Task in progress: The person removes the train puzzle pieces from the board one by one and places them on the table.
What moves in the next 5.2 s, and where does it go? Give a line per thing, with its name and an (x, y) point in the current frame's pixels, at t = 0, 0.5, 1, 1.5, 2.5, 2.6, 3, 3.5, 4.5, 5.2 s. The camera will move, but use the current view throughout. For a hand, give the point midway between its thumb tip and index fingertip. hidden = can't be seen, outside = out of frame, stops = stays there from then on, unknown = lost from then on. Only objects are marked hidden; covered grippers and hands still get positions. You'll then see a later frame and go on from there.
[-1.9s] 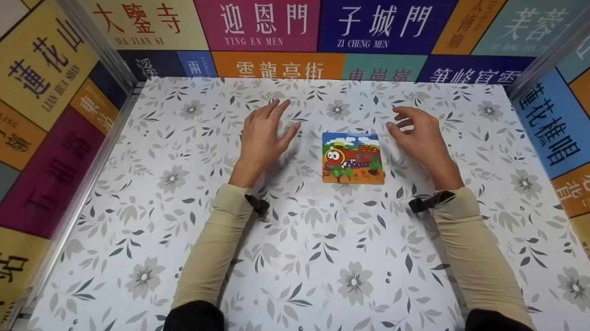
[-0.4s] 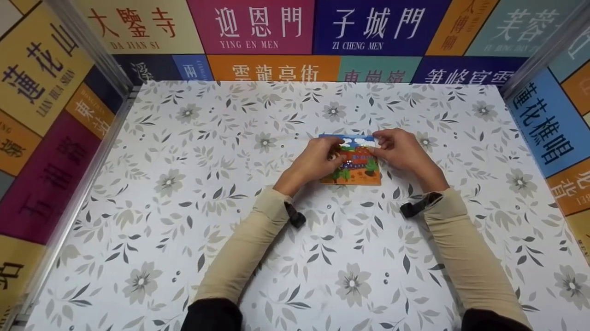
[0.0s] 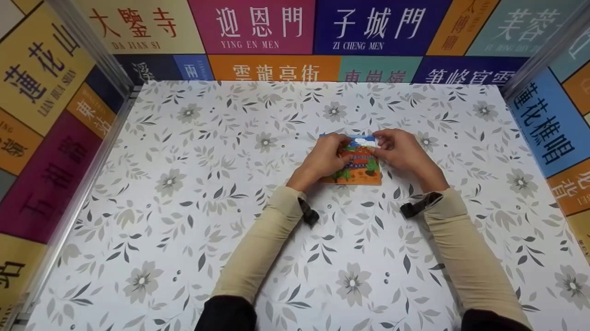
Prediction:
left hand: (358, 144) (363, 142) (368, 143) (370, 141) (368, 145) (368, 146) (371, 141) stops

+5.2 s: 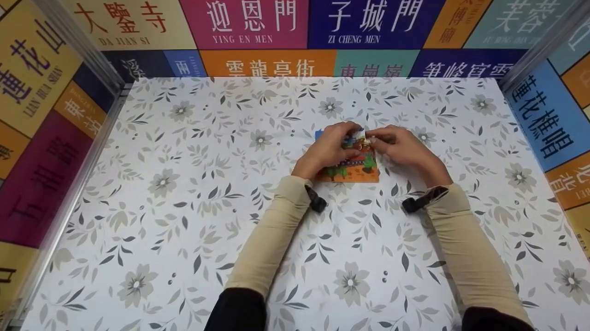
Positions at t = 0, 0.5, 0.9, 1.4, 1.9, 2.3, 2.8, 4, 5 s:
puzzle piece with cloud and red train roof: (361, 139) (364, 139) (364, 139) (364, 138) (347, 132) (319, 131) (303, 139) (303, 140) (299, 136)
left hand: (368, 136) (369, 134) (368, 134) (367, 134) (351, 126) (323, 128) (308, 135) (310, 134) (345, 138)

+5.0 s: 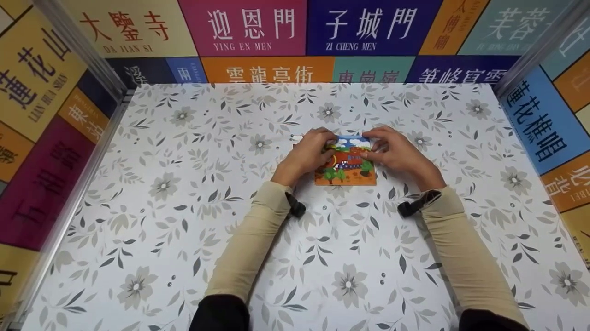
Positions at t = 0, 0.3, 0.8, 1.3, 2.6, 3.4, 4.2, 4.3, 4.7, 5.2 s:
puzzle piece with blue sky and clouds: (344, 143) (344, 143) (346, 142) (345, 141) (343, 140) (319, 134) (282, 138) (279, 138) stops
left hand: (343, 142) (345, 141) (347, 142) (346, 139) (341, 134) (319, 128) (283, 132) (280, 132) stops

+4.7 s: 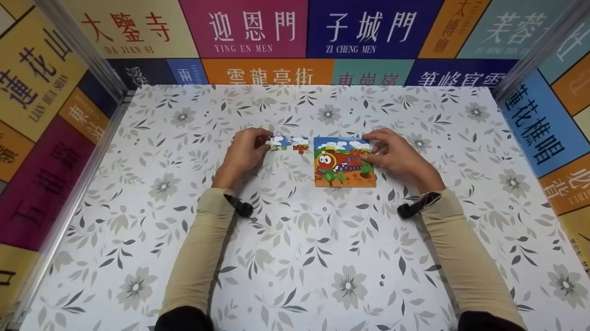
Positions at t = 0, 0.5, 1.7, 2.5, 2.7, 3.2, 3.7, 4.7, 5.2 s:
puzzle piece with cloud and green hill: (324, 145) (324, 145) (324, 145) (324, 145) (325, 145) (325, 145) (325, 144) (318, 141) (304, 139)
left hand: (276, 136) (276, 136) (324, 141) (329, 144) (329, 143) (332, 143) (332, 142) (324, 137) (311, 136)

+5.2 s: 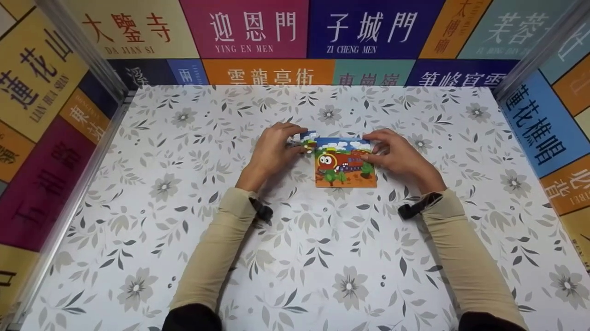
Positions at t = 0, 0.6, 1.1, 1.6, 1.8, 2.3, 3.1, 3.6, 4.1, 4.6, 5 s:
puzzle piece with cloud and green hill: (305, 140) (279, 141) (260, 143) stops
left hand: (312, 136) (283, 137) (263, 138) (262, 142) (263, 142) (264, 136) (321, 145) (357, 160) (364, 163) (363, 158) (361, 158)

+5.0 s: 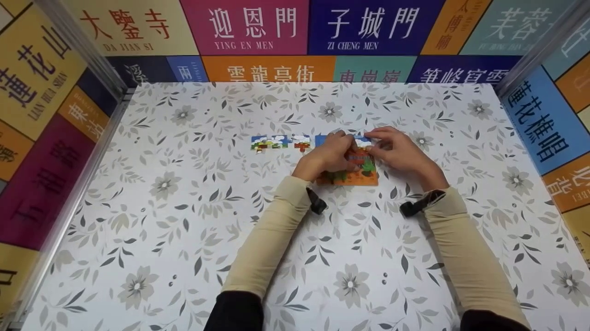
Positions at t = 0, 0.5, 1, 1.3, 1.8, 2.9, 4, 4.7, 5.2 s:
puzzle piece with red train windows: (363, 158) (363, 158) (361, 155) (361, 153) (352, 150) (309, 154) (299, 156) hidden hidden
left hand: (362, 156) (364, 154) (363, 150) (363, 149) (360, 143) (314, 147) (302, 154) (329, 155) (347, 157)

